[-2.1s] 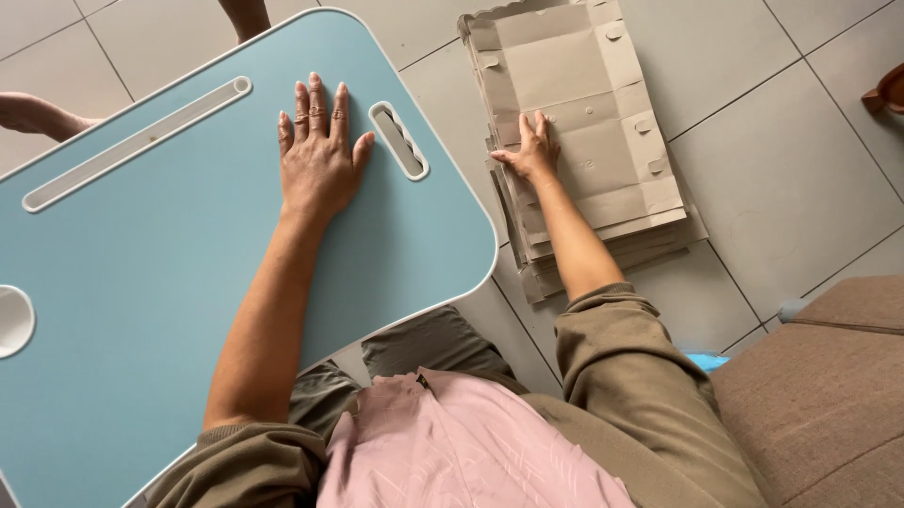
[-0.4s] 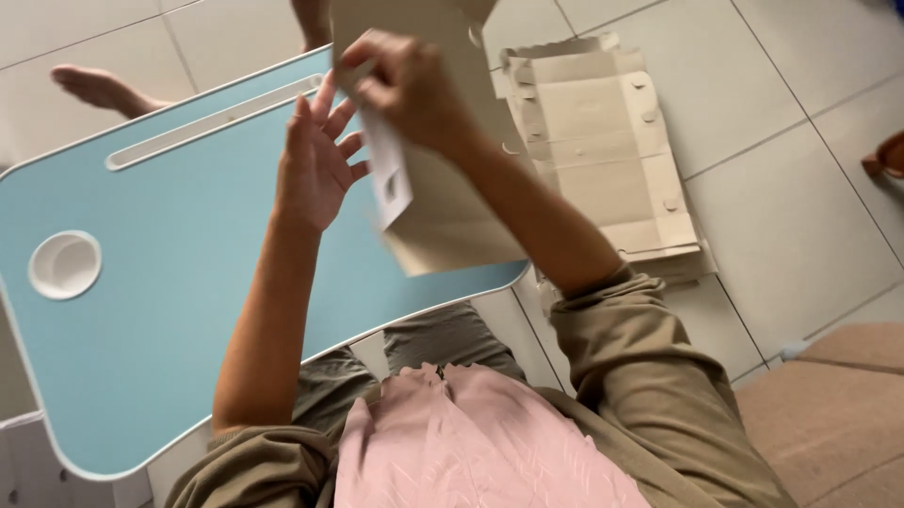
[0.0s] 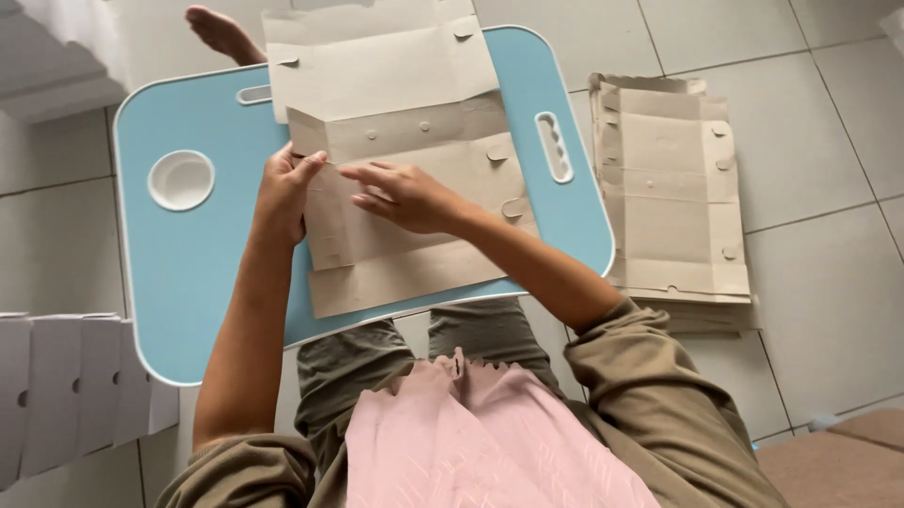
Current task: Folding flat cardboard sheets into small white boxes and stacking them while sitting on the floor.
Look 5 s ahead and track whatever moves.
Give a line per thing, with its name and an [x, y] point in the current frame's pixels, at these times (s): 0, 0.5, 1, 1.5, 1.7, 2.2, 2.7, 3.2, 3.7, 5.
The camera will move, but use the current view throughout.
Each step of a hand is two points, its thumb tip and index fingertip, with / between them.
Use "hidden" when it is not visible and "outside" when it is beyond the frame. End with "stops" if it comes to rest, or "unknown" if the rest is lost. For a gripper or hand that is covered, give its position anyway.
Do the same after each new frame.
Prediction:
die-cut cardboard box sheet: [401, 148] [494, 140] [530, 158] [541, 163] [545, 164] [548, 161] [544, 163] [536, 176] [560, 174] [534, 148]
left hand: [319, 154]/[322, 139] [449, 322]/[461, 243] [459, 317]/[471, 258] [467, 258]/[467, 246] [472, 243]/[489, 214] [521, 305]/[524, 244] [531, 317]/[529, 245] [475, 318]/[502, 259] [470, 227]/[476, 185] [547, 194]/[557, 157]
right hand: [360, 199]/[340, 170] [544, 314]/[540, 242] [573, 318]/[569, 273] [598, 273]/[589, 263] [597, 247]/[592, 229] [504, 313]/[530, 242] [528, 314]/[560, 245] [583, 322]/[598, 266] [648, 243]/[657, 219] [581, 96]/[590, 64]

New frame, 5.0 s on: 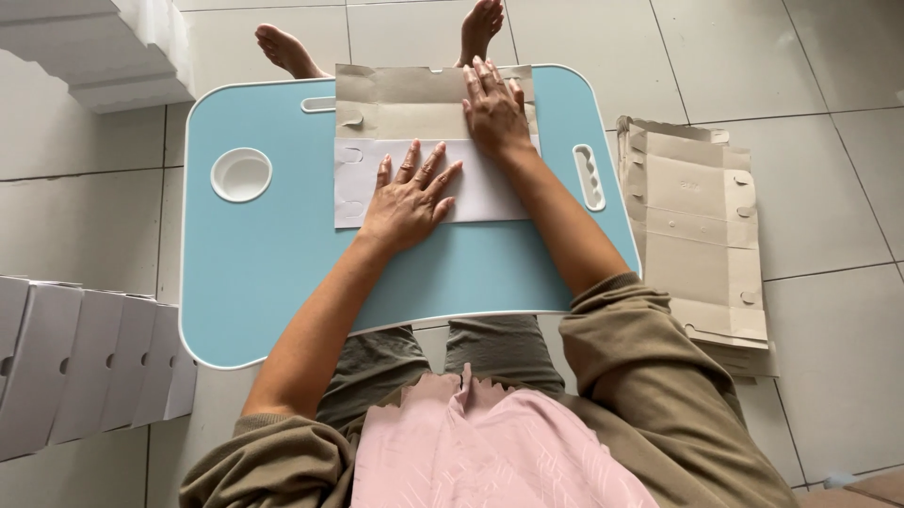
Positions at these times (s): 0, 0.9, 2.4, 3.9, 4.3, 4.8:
left hand: [452, 201]/[454, 163] [442, 165]/[438, 126] [437, 133]/[426, 100] [393, 162]/[376, 126] [386, 161]/[370, 125] [386, 161]/[370, 125]
right hand: [467, 98]/[468, 66] [452, 123]/[456, 119] [493, 125]/[502, 98] [470, 131]/[484, 99] [407, 170]/[414, 131] [502, 134]/[518, 105]

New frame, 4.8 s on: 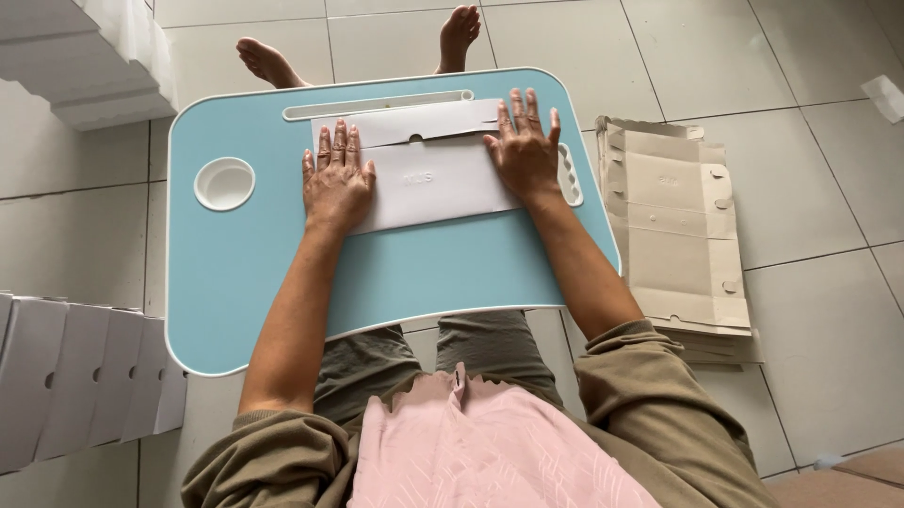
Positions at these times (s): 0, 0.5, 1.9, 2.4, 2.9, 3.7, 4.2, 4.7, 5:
die-cut cardboard box sheet: [418, 167] [419, 163] [421, 174] [428, 197] [430, 195] [429, 199] [417, 195] stops
left hand: [370, 165]/[354, 131] [375, 159]/[376, 143] [384, 156]/[385, 127] [391, 274]/[393, 279] [414, 290]/[406, 272] [358, 316]/[347, 271] [354, 302]/[355, 317] [443, 325]/[460, 293] [458, 347]/[475, 289]
right hand: [483, 135]/[497, 107] [454, 153]/[453, 132] [440, 140]/[449, 135] [478, 269]/[471, 267] [434, 301]/[433, 270] [524, 281]/[526, 256] [524, 280]/[521, 296] [485, 295]/[477, 278] [532, 248]/[529, 224]

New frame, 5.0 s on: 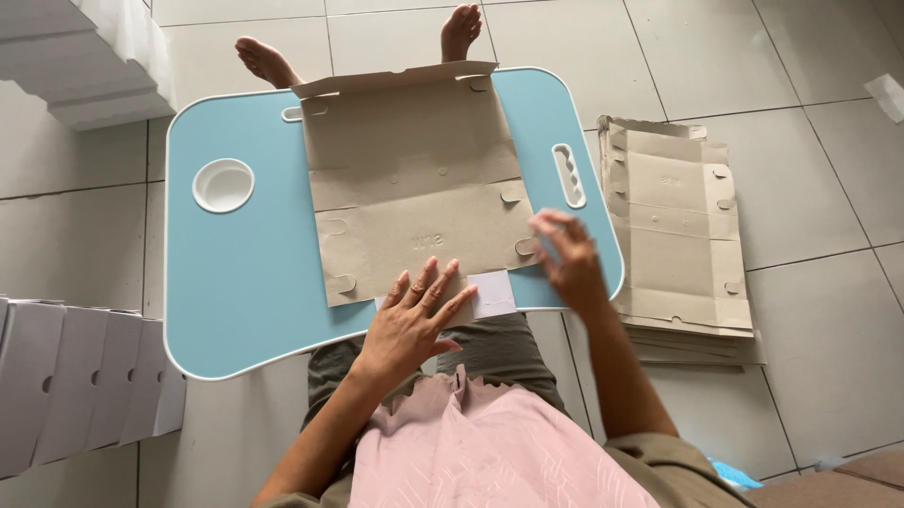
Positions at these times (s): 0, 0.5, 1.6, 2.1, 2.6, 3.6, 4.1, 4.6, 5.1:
left hand: [458, 345]/[474, 288] [450, 347]/[476, 288] [351, 229]/[341, 185] [465, 236]/[463, 187] [466, 245]/[462, 197] [309, 130]/[289, 107] [358, 131]/[366, 113] [365, 131]/[364, 105] [387, 114]/[371, 73]
right hand: [531, 247]/[528, 222] [521, 187]/[505, 157] [468, 198]/[460, 170] [474, 187]/[462, 166] [497, 89]/[483, 70] [435, 116]/[435, 90] [439, 114]/[435, 89] [424, 112]/[477, 46] [431, 91]/[439, 64]

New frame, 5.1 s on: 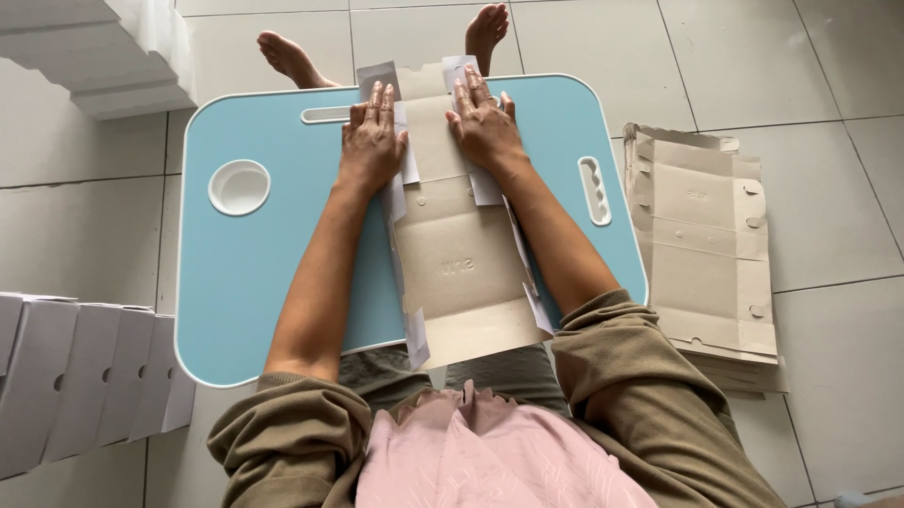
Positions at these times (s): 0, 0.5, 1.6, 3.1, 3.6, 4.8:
die-cut cardboard box sheet: [446, 202] [441, 204] [443, 209] [432, 184] [435, 193] [435, 205]
left hand: [402, 131]/[387, 89] [416, 124]/[390, 88] [411, 302]/[392, 248] [415, 196]/[387, 159] [429, 346]/[407, 292] [404, 311]/[395, 295]
right hand: [449, 110]/[458, 81] [440, 114]/[459, 82] [512, 310]/[509, 248] [457, 184]/[474, 146] [510, 341]/[521, 274] [508, 309]/[505, 296]

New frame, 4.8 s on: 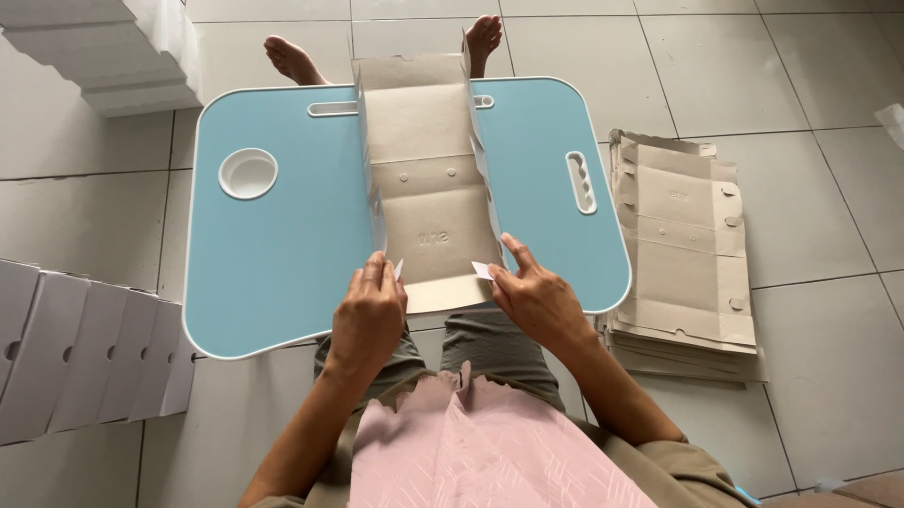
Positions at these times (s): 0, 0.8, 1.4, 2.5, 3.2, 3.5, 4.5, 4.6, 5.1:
die-cut cardboard box sheet: [428, 181] [429, 194] [416, 191] [420, 191] [446, 188] [452, 186] [455, 183] stops
left hand: [397, 279]/[390, 265] [419, 279]/[413, 271] [476, 298]/[469, 270] [467, 293]/[484, 259] [398, 272]/[407, 269] [407, 289]/[409, 274] [425, 280]/[409, 263] [425, 280]/[409, 264] [431, 281]/[418, 265]
right hand: [495, 280]/[494, 268] [489, 266]/[489, 253] [482, 272]/[471, 257] [478, 266]/[472, 268] [467, 278]/[466, 251] [419, 297]/[414, 273] [433, 291]/[424, 271] stops

